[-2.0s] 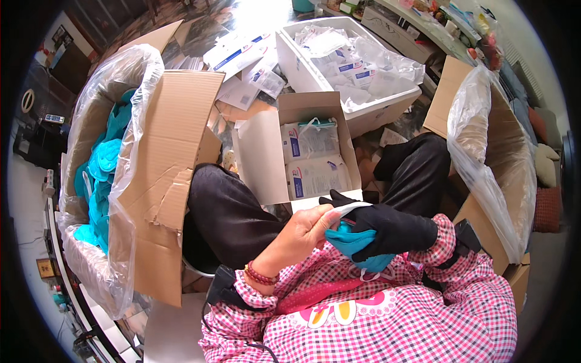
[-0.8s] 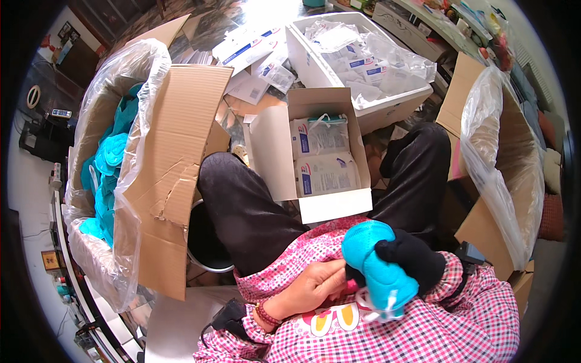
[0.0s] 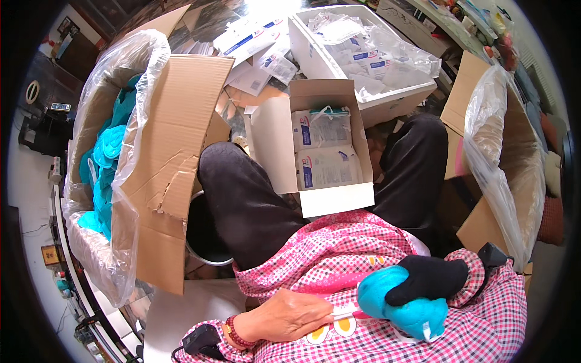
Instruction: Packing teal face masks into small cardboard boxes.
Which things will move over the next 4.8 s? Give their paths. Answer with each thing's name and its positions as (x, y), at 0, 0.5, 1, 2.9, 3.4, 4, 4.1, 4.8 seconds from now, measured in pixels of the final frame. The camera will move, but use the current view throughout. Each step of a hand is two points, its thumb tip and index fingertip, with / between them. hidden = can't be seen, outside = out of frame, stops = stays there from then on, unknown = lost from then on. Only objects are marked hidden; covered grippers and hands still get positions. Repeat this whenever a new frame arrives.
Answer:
stack of teal face masks with white straps: (399, 303) (433, 197) (389, 193) (360, 212) (339, 252) (337, 277) (340, 292) (404, 255)
left hand: (330, 319)/(324, 316) (225, 251)/(234, 268) (218, 227)/(204, 219) (337, 210)/(340, 208) (319, 208)/(316, 206) (337, 240)/(356, 198) (357, 244)/(382, 213) (318, 244)/(315, 239)
right hand: (381, 307)/(380, 297) (398, 225)/(381, 213) (373, 190)/(356, 177) (362, 193)/(347, 195) (351, 261)/(352, 253) (352, 284)/(357, 271) (358, 294)/(359, 282) (411, 270)/(394, 248)

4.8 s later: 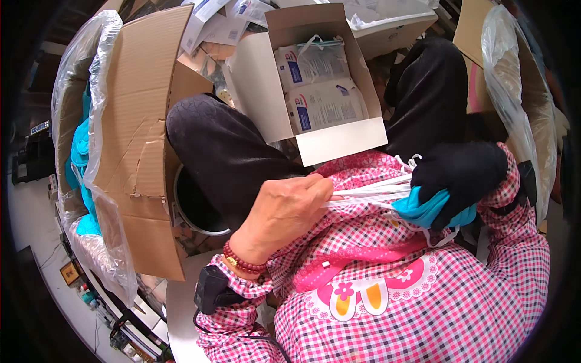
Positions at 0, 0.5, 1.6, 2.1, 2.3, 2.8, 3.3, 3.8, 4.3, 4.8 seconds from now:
stack of teal face masks with white straps: (430, 209) (440, 178) (387, 82) (370, 90) (358, 97) (401, 61) (398, 80) (357, 210) (375, 249) (402, 283)
left hand: (324, 200)/(319, 195) (314, 210)/(308, 198) (241, 197)/(229, 184) (374, 137)/(339, 96) (346, 131)/(327, 91) (314, 161)/(309, 159) (337, 174)/(347, 176) (333, 200)/(335, 199) (354, 252)/(366, 235) (346, 285)/(353, 273)
right hand: (438, 226)/(417, 199) (437, 194)/(417, 155) (393, 62)/(381, 72) (367, 61)/(355, 74) (356, 91)/(349, 97) (402, 53)/(395, 57) (408, 62)/(367, 64) (372, 226)/(353, 200) (389, 264)/(350, 220) (398, 287)/(388, 267)

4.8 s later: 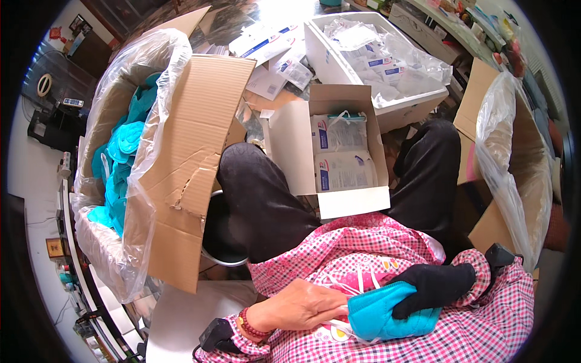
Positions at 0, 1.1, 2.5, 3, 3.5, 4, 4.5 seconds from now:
stack of teal face masks with white straps: (390, 313) (399, 313) (375, 283) (367, 291) (385, 286) (386, 284) (388, 291)
left hand: (344, 311)/(351, 304) (342, 331)/(326, 327) (373, 269)/(375, 253) (360, 270)/(371, 246) (358, 275)/(370, 254) (366, 285)/(370, 269) (350, 304)/(350, 286)
right hand: (387, 314)/(379, 303) (396, 320)/(393, 311) (386, 298)/(380, 275) (386, 302)/(373, 286) (397, 300)/(383, 275) (394, 294)/(376, 269) (384, 298)/(383, 283)

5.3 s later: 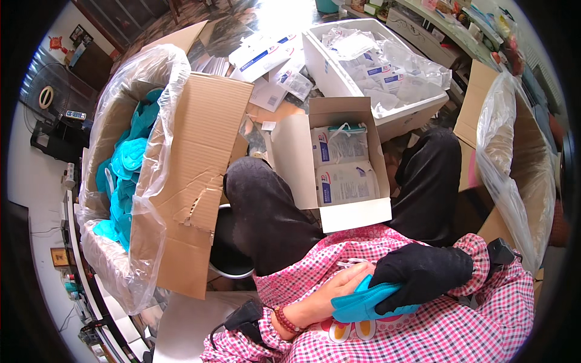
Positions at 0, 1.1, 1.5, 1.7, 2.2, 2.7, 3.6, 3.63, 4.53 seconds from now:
stack of teal face masks with white straps: (369, 301) (416, 324) (450, 271) (435, 205) (407, 188) (388, 204) stops
left hand: (367, 280)/(379, 270) (333, 328)/(333, 329) (249, 297)/(253, 309) (237, 260)/(242, 268) (264, 234)/(264, 235) (366, 223)/(362, 209) (369, 222)/(366, 209) (368, 222)/(364, 209) (360, 212)/(363, 214)
right hand: (380, 311)/(372, 294) (412, 319)/(404, 308) (432, 293)/(426, 283) (418, 213)/(400, 210) (402, 184)/(381, 177) (394, 189)/(369, 186) (403, 186)/(377, 182) (402, 186)/(377, 181) (396, 187)/(367, 186)

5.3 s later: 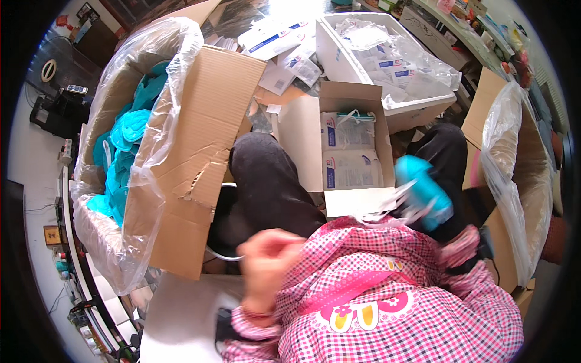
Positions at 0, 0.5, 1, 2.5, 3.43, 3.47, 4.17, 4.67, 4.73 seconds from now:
stack of teal face masks with white straps: (423, 191) (379, 173) (375, 174) (363, 235) (339, 199) (345, 204) (358, 252) stops
left hand: (298, 246)/(297, 242) (226, 221)/(218, 215) (317, 208)/(323, 206) (359, 224)/(356, 205) (319, 165)/(322, 170) (326, 168)/(327, 174) (337, 218)/(350, 192) (341, 222)/(354, 201) (341, 221)/(355, 205)
right hand: (420, 181)/(402, 179) (396, 164)/(377, 151) (388, 153)/(370, 149) (377, 212)/(364, 203) (391, 274)/(388, 270) (395, 256)/(394, 252) (363, 234)/(349, 206) (369, 236)/(357, 224) (369, 235)/(359, 224)

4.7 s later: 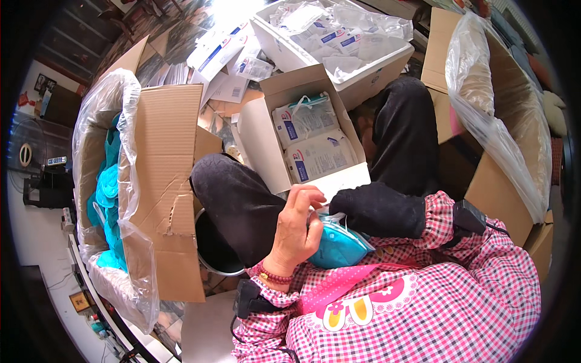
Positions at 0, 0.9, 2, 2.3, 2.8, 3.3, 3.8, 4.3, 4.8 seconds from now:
stack of teal face masks with white straps: (340, 245) (342, 246) (337, 228) (325, 228) (343, 234) (339, 241) (332, 237) (352, 238) (342, 236)
left hand: (313, 215)/(320, 196) (335, 205)/(325, 212) (319, 181)/(317, 189) (319, 176)/(314, 188) (321, 189)/(322, 200) (335, 197)/(328, 209) (325, 195)/(324, 208) (344, 213)/(341, 210) (336, 213)/(334, 215)
right hand: (348, 222)/(335, 212) (348, 233)/(337, 220) (358, 223)/(346, 208) (354, 253)/(351, 247) (352, 217)/(347, 207) (360, 238)/(356, 233) (359, 268)/(360, 261) (364, 206)/(362, 199) (368, 244)/(369, 239)

